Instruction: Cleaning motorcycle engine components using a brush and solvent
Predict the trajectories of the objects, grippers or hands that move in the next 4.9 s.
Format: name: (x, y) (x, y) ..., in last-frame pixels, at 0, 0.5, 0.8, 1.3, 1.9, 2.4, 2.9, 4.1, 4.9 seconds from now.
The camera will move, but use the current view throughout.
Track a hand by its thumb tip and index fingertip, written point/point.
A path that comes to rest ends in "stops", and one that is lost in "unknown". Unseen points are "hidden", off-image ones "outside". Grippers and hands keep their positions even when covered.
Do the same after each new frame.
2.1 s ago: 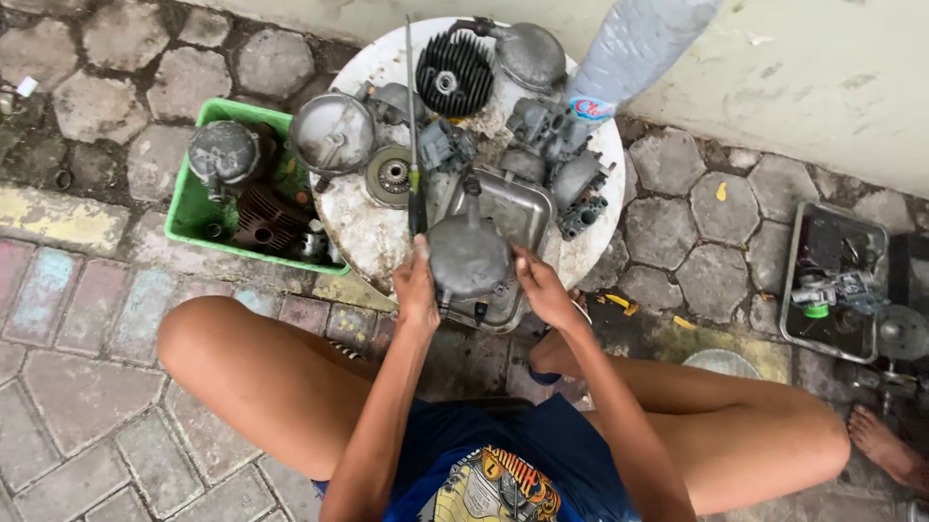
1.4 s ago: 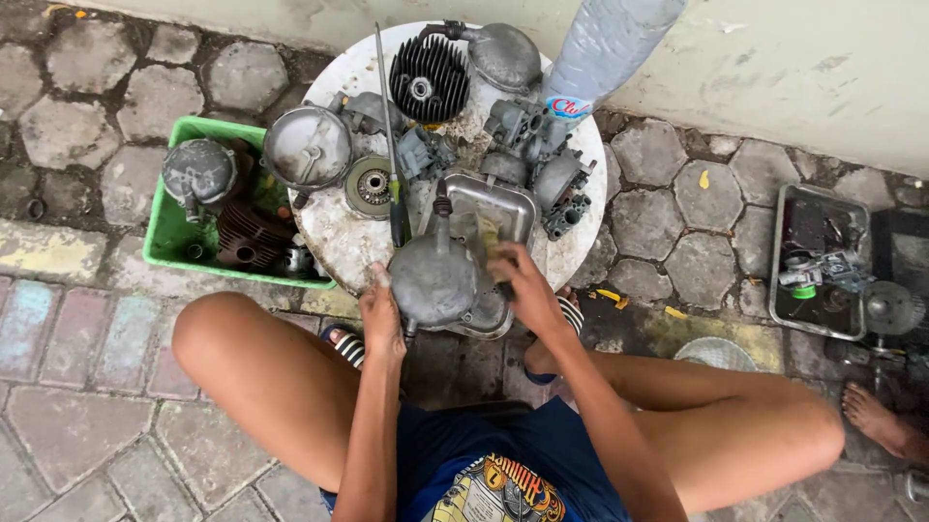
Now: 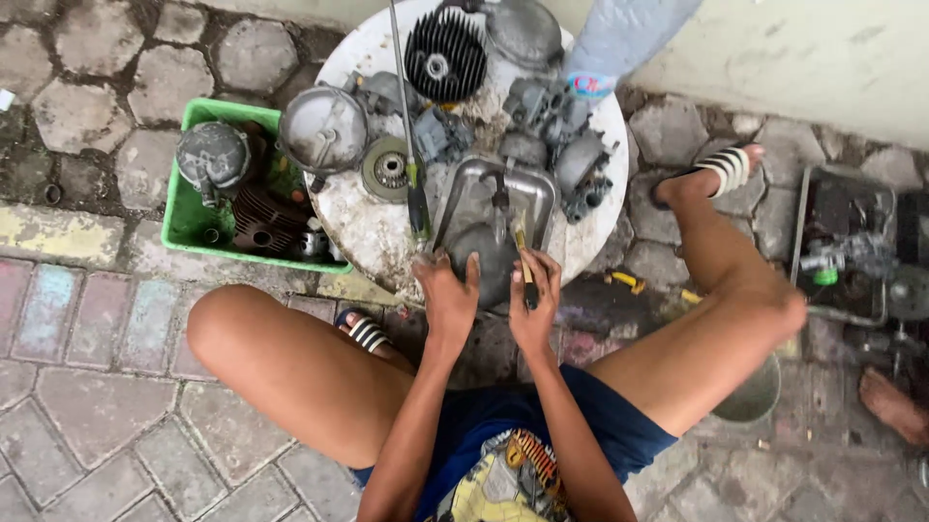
small paintbrush with black-tipped wooden handle: (525, 264) (541, 244) (539, 241) (543, 240) (545, 232) (549, 235) (531, 247) (482, 248) (548, 249)
left hand: (469, 252)/(444, 246) (466, 240)/(444, 235) (471, 237)/(457, 233) (487, 235)/(472, 241) (471, 230)/(461, 238) (480, 257)/(447, 227) (460, 250)/(453, 229) (445, 245)/(450, 224) (450, 243)/(446, 228)
right hand: (523, 271)/(522, 250) (538, 244)/(534, 233) (538, 239)/(531, 227) (539, 235)/(532, 223) (541, 232)/(538, 217) (541, 231)/(540, 219) (534, 251)/(530, 237) (472, 243)/(462, 248) (563, 240)/(542, 242)

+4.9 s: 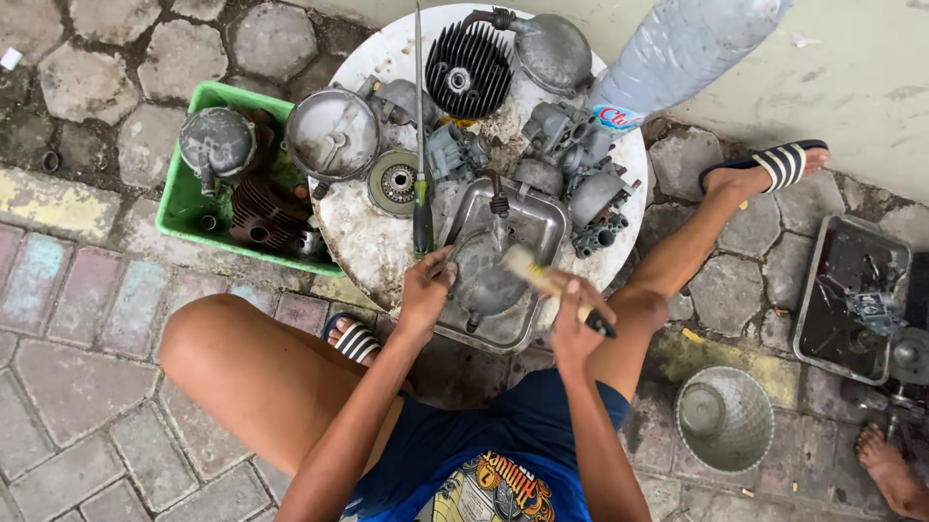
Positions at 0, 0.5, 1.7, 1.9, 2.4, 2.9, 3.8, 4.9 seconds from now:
small paintbrush with black-tipped wooden handle: (557, 290) (558, 337) (528, 297) (520, 291) (486, 245) (495, 296) (497, 344) (544, 334)
right hand: (574, 283)/(551, 280) (563, 321)/(546, 323) (538, 299)/(523, 289) (507, 295)/(496, 289) (485, 237)/(485, 261) (492, 284)/(486, 300) (489, 340)/(478, 332) (557, 326)/(542, 324)

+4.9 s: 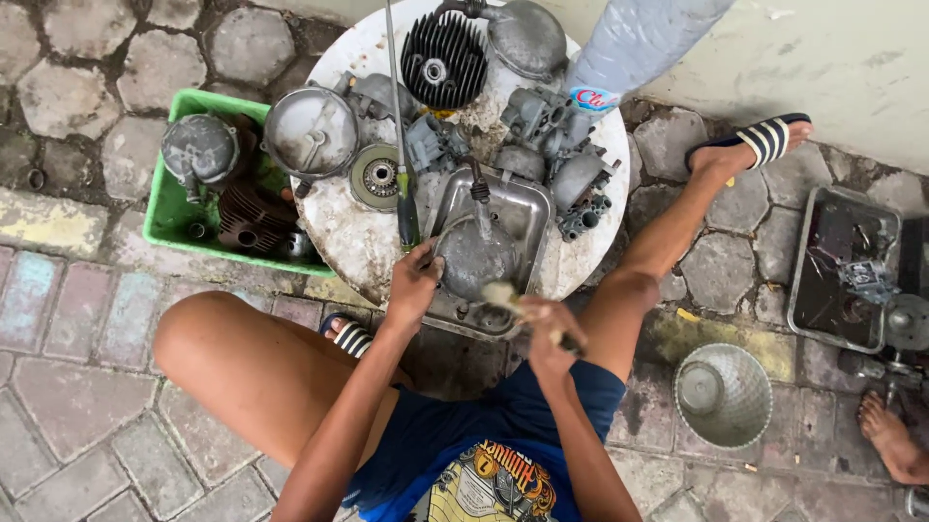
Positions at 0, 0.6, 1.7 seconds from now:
small paintbrush with black-tipped wooden handle: (531, 316) (540, 322) (524, 280)
right hand: (543, 307)/(528, 306) (552, 304)/(528, 306) (520, 277)/(512, 272)

